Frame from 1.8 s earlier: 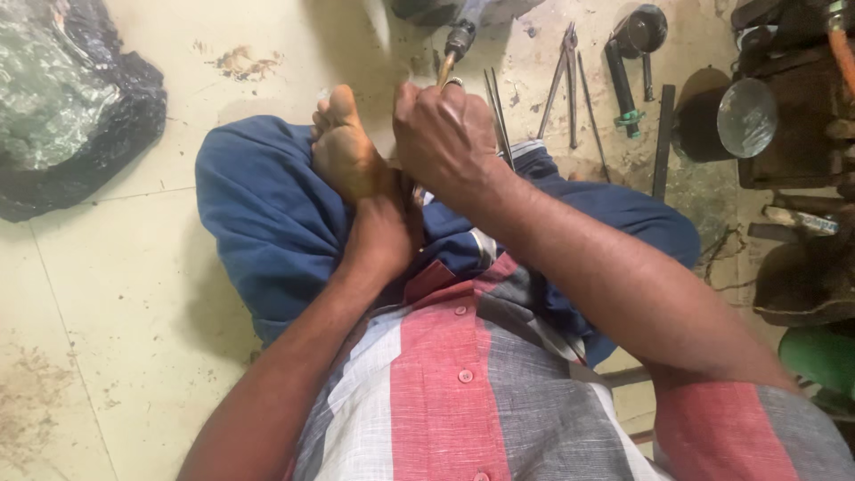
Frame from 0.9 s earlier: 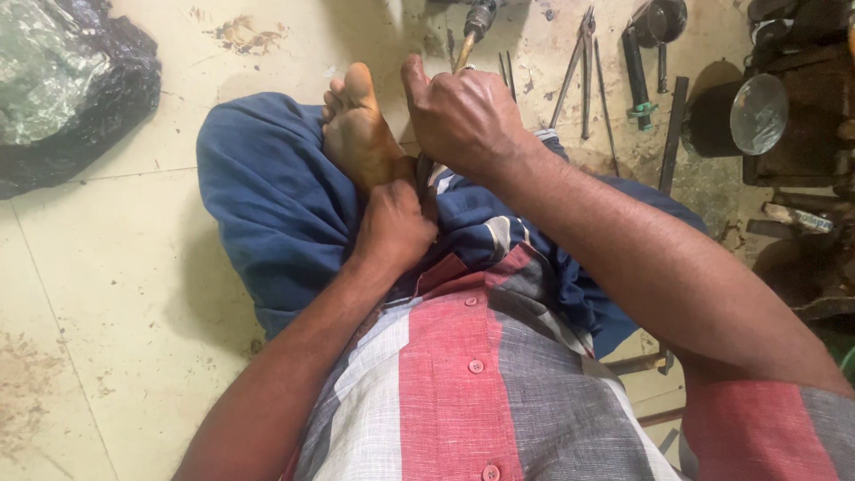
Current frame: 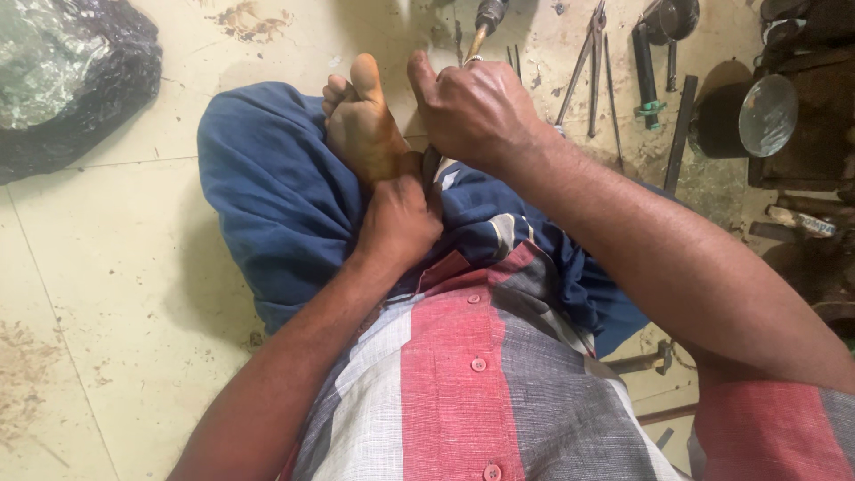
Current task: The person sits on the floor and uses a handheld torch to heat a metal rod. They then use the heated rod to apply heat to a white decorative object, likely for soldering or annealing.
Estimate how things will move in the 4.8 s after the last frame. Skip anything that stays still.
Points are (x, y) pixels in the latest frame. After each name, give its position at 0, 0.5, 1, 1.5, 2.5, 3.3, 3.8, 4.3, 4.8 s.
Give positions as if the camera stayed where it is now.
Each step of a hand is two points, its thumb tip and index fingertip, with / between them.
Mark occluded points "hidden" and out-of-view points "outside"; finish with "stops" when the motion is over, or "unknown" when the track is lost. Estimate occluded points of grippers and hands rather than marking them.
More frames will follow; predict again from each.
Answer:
brass gas torch with brown handle: (469, 60) (468, 58) (467, 56) (454, 107) (453, 104) (463, 70) (462, 71) (445, 117) (441, 119)
long steel tweezers: (514, 64) (514, 64) (514, 64) (514, 64) (514, 64) (514, 64) (514, 64) (514, 64) (547, 95)
left hand: (436, 191)/(421, 196) (429, 201)/(416, 194) (430, 204)/(414, 193) (433, 187)/(430, 161) (434, 185)/(428, 157) (431, 190)/(419, 193) (430, 187)/(420, 174) stops
right hand: (437, 101)/(426, 48) (436, 99)/(419, 49) (430, 96)/(420, 54) (424, 120)/(424, 93) (432, 118)/(428, 93) (432, 104)/(441, 83) (422, 102)/(440, 82) (572, 48)/(573, 52) (528, 127)/(539, 124)

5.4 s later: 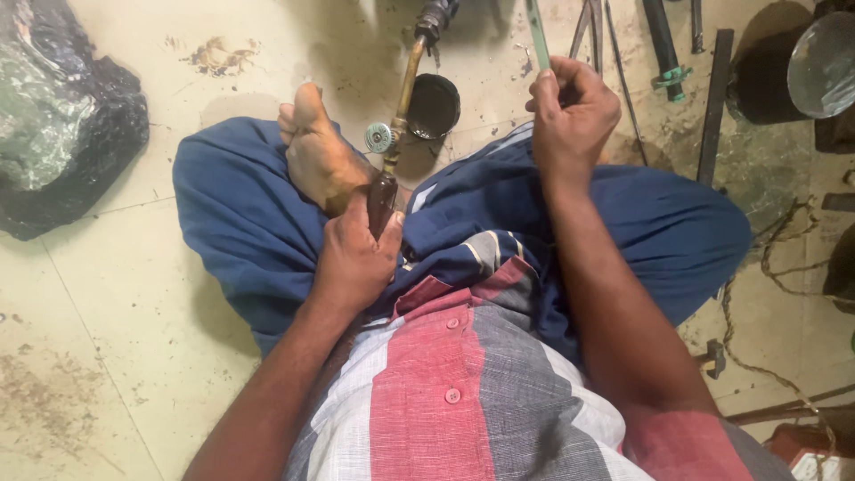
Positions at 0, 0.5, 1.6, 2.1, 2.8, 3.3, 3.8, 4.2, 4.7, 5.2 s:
brass gas torch with brown handle: (395, 135) (394, 130) (380, 132) (381, 131) (380, 133) (313, 156) (330, 156) (334, 153) (341, 144) (347, 138)
long steel tweezers: (540, 47) (487, 24) (468, 11) (466, 10) (466, 12) (764, 12) outside outside (419, 138) (385, 143)
left hand: (401, 213)/(385, 192) (399, 210)/(382, 190) (391, 212)/(370, 182) (392, 212)/(377, 189) (390, 213)/(379, 195) (361, 232)/(353, 215) (367, 232)/(361, 213) (372, 225)/(366, 206) stops
right hand: (548, 68)/(545, 62) (517, 56)/(523, 47) (511, 54)/(515, 46) (512, 53)/(514, 45) (513, 53)/(513, 47) (766, 60)/(773, 56) (742, 10)/(748, 5) outside/(742, 0) (471, 153)/(477, 158) (465, 149)/(469, 152)

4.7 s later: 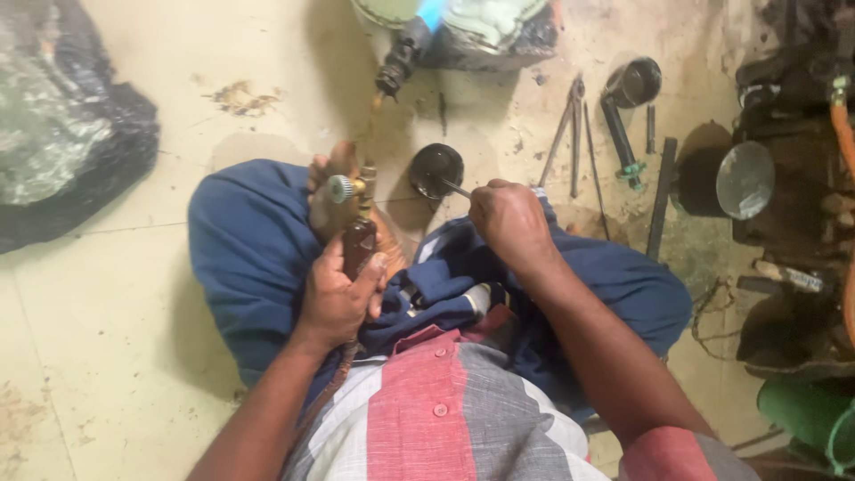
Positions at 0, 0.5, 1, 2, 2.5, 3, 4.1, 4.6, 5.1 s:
brass gas torch with brown handle: (366, 184) (373, 180) (375, 182) (379, 182) (379, 181) (380, 182) (405, 195) (408, 195) (417, 193)
long steel tweezers: (462, 192) (453, 189) (545, 102) (521, 94) (521, 97) (520, 97) (515, 177) (497, 175) (492, 179)
left hand: (385, 258)/(382, 242) (385, 260)/(384, 241) (391, 260)/(389, 243) (391, 257)/(390, 243) (391, 258)/(392, 242) (391, 259)/(390, 245) (406, 271)/(400, 266) (410, 266)/(399, 255) (409, 267)/(395, 268)
right hand: (476, 203)/(480, 208) (470, 199)/(473, 202) (569, 133)/(568, 132) (538, 120)/(540, 118) (537, 123)/(539, 119) (537, 124)/(539, 120) (535, 190)/(539, 189) (510, 192)/(518, 176) (397, 217)/(386, 185)

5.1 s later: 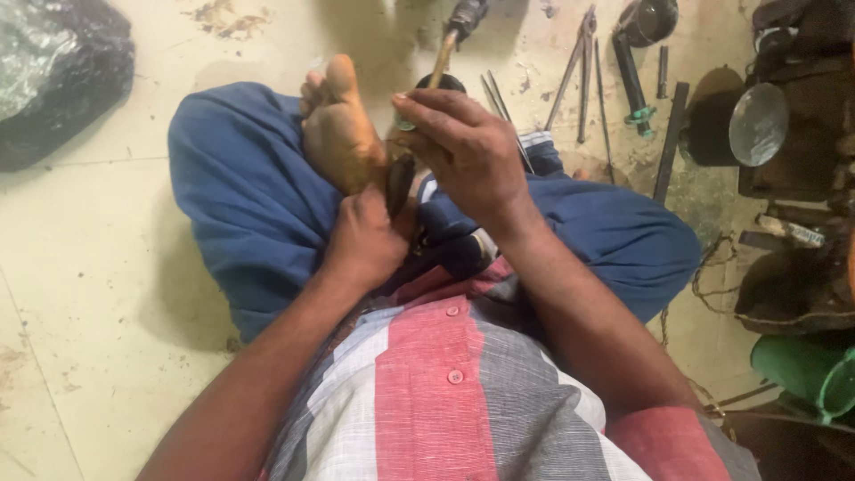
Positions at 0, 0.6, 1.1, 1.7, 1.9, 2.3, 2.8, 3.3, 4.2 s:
brass gas torch with brown handle: (419, 118) (415, 117) (413, 116) (409, 110) (408, 105) (400, 102) (393, 102) (396, 107) (401, 107)
long thin metal rod: (604, 111) (604, 111) (604, 111) (604, 111) (603, 99) (618, 71) (653, 6) (563, 20) (574, 24)
left hand: (408, 200)/(393, 202) (408, 199)/(389, 201) (412, 197)/(403, 181) (411, 191)/(403, 181) (409, 190)/(403, 177) (403, 188)/(400, 183) (397, 187)/(394, 182) (400, 191)/(397, 185) (404, 193)/(403, 183)
right hand: (401, 133)/(393, 88) (387, 144)/(389, 74) (579, 86)/(588, 62) (618, 144)/(625, 134) (617, 147)/(626, 138) (632, 136)/(643, 129) (759, 84)/(756, 65) (633, 109)/(637, 93) (632, 112)/(633, 92)

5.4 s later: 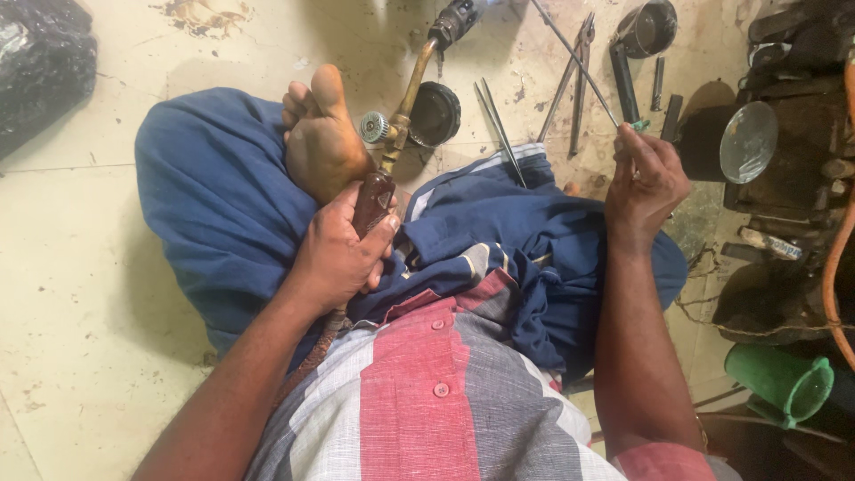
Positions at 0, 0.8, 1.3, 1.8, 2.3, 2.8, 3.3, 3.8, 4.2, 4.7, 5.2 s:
long thin metal rod: (581, 67) (583, 69) (583, 69) (583, 70) (584, 71) (603, 66) (656, 13) outside outside outside outside
right hand: (625, 140)/(626, 123) (623, 139)/(623, 124) (623, 143)/(623, 124) (622, 142)/(622, 125) (622, 139)/(623, 125) (637, 141)/(640, 130) (761, 62)/(743, 65) (777, 13)/(751, 2) (777, 15)/(748, 5) (780, 27)/(749, 12) (793, 26)/(761, 8)

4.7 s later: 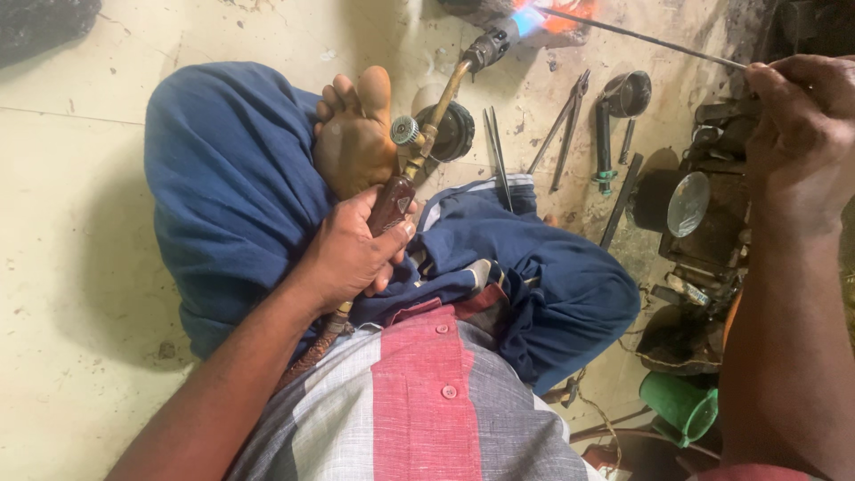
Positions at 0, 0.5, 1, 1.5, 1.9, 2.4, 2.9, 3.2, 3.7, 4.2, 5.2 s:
brass gas torch with brown handle: (423, 138) (425, 137) (424, 136) (422, 135) (421, 134) (422, 135) (421, 135) (420, 134) (411, 149) (407, 147) (329, 97)
long thin metal rod: (659, 41) (665, 39) (664, 41) (664, 40) (668, 37) (670, 39) (667, 39) (705, 38) (646, 113) (610, 116) (606, 114)
left hand: (413, 222)/(417, 215) (415, 223)/(418, 216) (414, 223)/(418, 213) (412, 222)/(416, 214) (411, 223)/(416, 213) (411, 223)/(415, 213) (410, 223)/(415, 216) (408, 225)/(411, 217) (397, 239)/(400, 221) (397, 239)/(394, 229) (357, 212)/(352, 189)
right hand: (776, 111)/(757, 93) (785, 113)/(767, 92) (789, 114)/(767, 91) (786, 116)/(768, 94) (788, 112)/(770, 92) (791, 116)/(770, 96) (785, 115)/(768, 95) (795, 110)/(785, 105) (674, 194)/(673, 194) (640, 201)/(646, 196) (630, 200)/(638, 196)

